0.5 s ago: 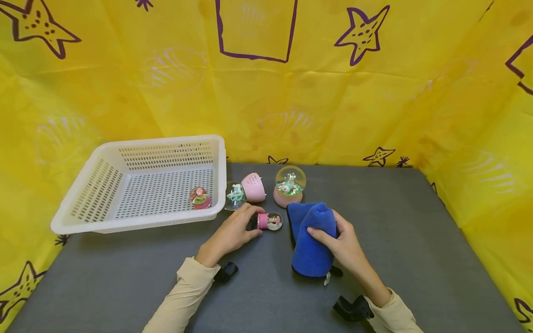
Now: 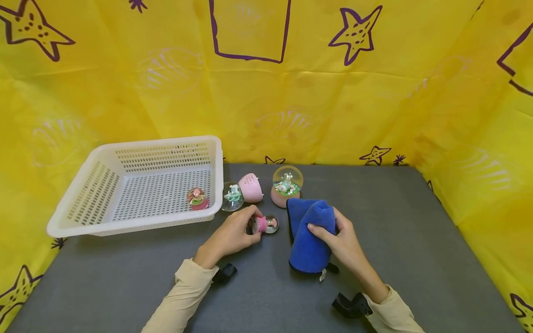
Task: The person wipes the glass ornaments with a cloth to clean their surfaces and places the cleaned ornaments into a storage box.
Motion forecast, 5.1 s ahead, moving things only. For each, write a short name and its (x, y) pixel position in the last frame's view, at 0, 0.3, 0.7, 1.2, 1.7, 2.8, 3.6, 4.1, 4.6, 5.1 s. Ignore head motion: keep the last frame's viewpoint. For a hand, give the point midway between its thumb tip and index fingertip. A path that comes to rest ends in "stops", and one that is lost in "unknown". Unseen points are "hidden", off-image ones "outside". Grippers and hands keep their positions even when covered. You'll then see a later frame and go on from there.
small snow globe with bright pink base: (266, 225) (268, 217) (282, 225) (284, 227) (284, 236) (285, 233) (285, 233) (285, 238) (285, 238) (284, 232)
blue cleaning cloth: (311, 236) (313, 233) (309, 237) (301, 242) (302, 248) (304, 247) (306, 246) (304, 251) (306, 247) (304, 251)
left hand: (257, 228) (259, 222) (272, 231) (277, 233) (281, 239) (282, 237) (282, 237) (284, 243) (284, 240) (283, 237)
right hand: (310, 220) (315, 217) (311, 220) (303, 225) (299, 227) (302, 228) (304, 229) (299, 231) (300, 227) (299, 233)

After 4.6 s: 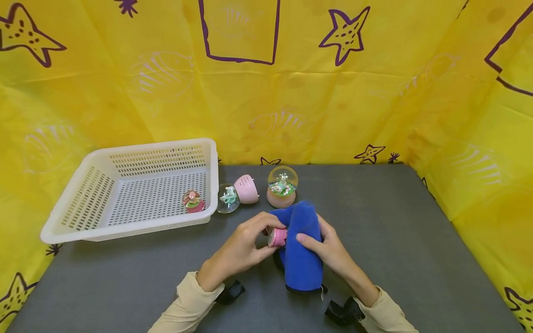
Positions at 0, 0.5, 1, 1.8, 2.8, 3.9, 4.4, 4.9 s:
small snow globe with bright pink base: (280, 238) (279, 232) (283, 239) (279, 230) (283, 230) stops

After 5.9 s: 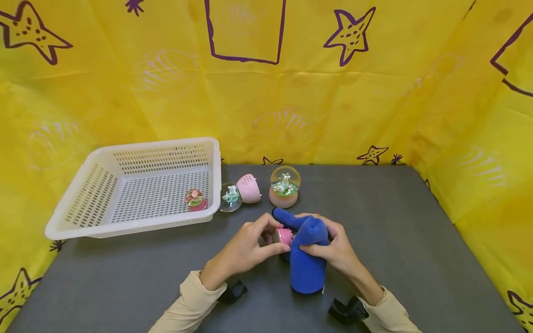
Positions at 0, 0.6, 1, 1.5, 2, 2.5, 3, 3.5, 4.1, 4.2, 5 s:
small snow globe with bright pink base: (286, 237) (287, 233) (281, 229) (276, 234) (276, 230) (275, 225) (279, 225) (284, 227) stops
left hand: (282, 242) (282, 242) (277, 235) (281, 234) (278, 230) (274, 226) (276, 229) (281, 231) (282, 230) (284, 232) (286, 235)

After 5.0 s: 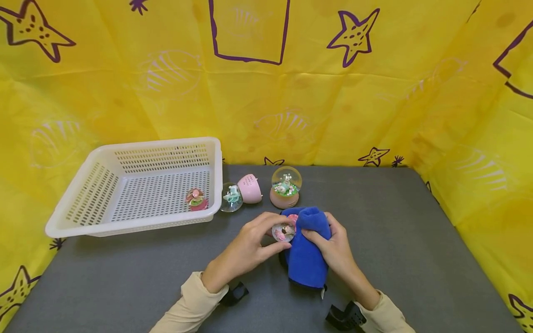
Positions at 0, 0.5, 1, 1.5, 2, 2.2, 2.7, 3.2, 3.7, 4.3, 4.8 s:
small snow globe with bright pink base: (286, 228) (285, 230) (286, 228) (285, 228) (287, 228) (287, 227) (285, 230) (287, 235) (284, 225) (289, 243) (287, 236)
left hand: (288, 236) (284, 241) (287, 234) (284, 238) (285, 235) (285, 234) (285, 238) (283, 245) (278, 232) (281, 248) (279, 242)

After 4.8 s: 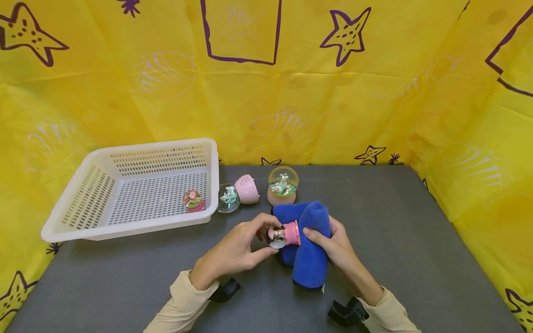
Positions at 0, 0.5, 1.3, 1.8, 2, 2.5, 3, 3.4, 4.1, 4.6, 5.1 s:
small snow globe with bright pink base: (284, 235) (285, 239) (282, 227) (283, 226) (282, 226) (282, 229) (282, 225) (280, 227) (262, 211) (202, 184) (173, 183)
blue cleaning cloth: (308, 243) (311, 244) (303, 249) (303, 248) (303, 249) (301, 248) (303, 248) (300, 249) (301, 248) (297, 250) (296, 249)
left hand: (276, 242) (277, 245) (273, 233) (277, 234) (275, 232) (271, 231) (279, 231) (275, 229) (257, 214) (191, 185) (166, 177)
right hand: (303, 227) (304, 223) (297, 228) (297, 226) (296, 228) (296, 232) (301, 229) (295, 232) (299, 228) (292, 230) (295, 230)

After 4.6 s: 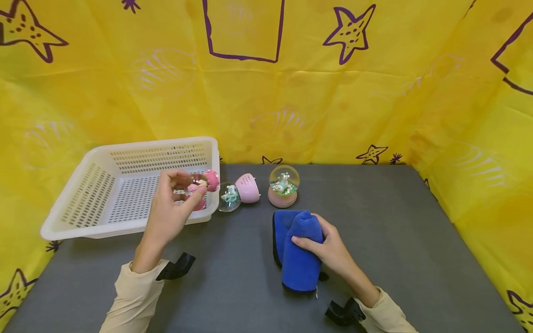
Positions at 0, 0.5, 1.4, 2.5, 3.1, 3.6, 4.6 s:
small snow globe with bright pink base: (203, 183) (173, 182) (171, 193) (173, 199) stops
left hand: (192, 184) (166, 176) (170, 189) (181, 174) (222, 180) (248, 185) (254, 194)

